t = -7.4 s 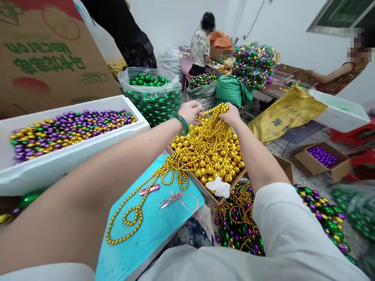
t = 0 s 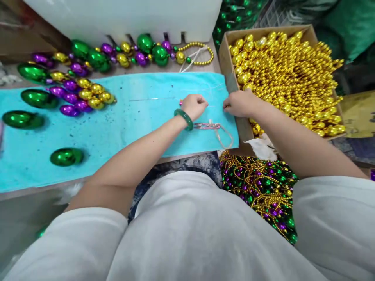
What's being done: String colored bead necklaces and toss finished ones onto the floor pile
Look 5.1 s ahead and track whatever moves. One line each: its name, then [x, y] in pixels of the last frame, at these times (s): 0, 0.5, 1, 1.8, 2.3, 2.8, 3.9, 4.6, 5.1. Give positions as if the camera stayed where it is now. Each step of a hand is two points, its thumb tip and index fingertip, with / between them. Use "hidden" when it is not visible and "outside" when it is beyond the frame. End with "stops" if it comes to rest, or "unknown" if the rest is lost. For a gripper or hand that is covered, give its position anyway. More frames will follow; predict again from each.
right hand: [221, 110]/[226, 110] [203, 103]/[221, 110] [195, 128]/[200, 125] [203, 140]/[202, 139] [201, 143]/[201, 143] [201, 143]/[200, 144] [218, 189]/[219, 185] [217, 188]/[217, 188] [217, 189]/[218, 188]

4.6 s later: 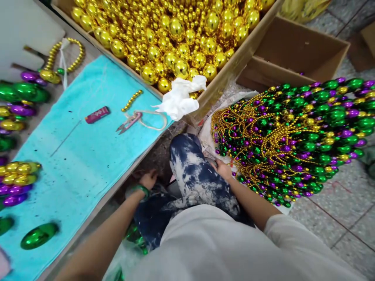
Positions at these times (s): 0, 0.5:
left hand: [157, 173]/[159, 170] [162, 187]/[170, 182]

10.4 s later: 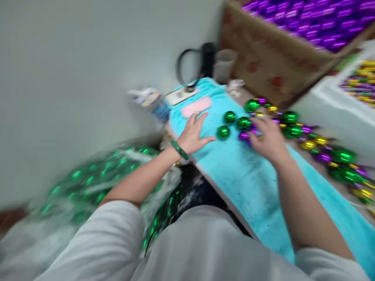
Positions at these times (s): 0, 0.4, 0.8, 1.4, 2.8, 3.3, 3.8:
large green oval bead: hidden hidden hidden [133, 162] [218, 127] stops
large green oval bead: hidden hidden hidden [148, 191] [253, 140] stops
left hand: [212, 141]/[205, 117] [119, 203]/[122, 200] [127, 198]/[127, 188] [144, 171]/[128, 154] unknown
right hand: [246, 133]/[246, 120] [170, 174]/[166, 171] [146, 193]/[140, 186] [149, 195]/[149, 177] [361, 110]/[365, 108] outside outside

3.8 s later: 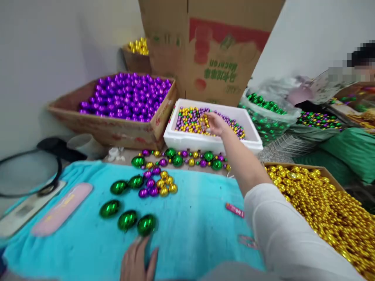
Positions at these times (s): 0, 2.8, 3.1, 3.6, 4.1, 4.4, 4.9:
handful of small gold beads: [204, 122] [186, 181] stops
handful of small purple beads: hidden hidden hidden hidden [220, 121] [211, 145] [198, 182]
right hand: [206, 113]/[202, 118] [222, 118]/[218, 120] [221, 121]/[221, 122] unknown

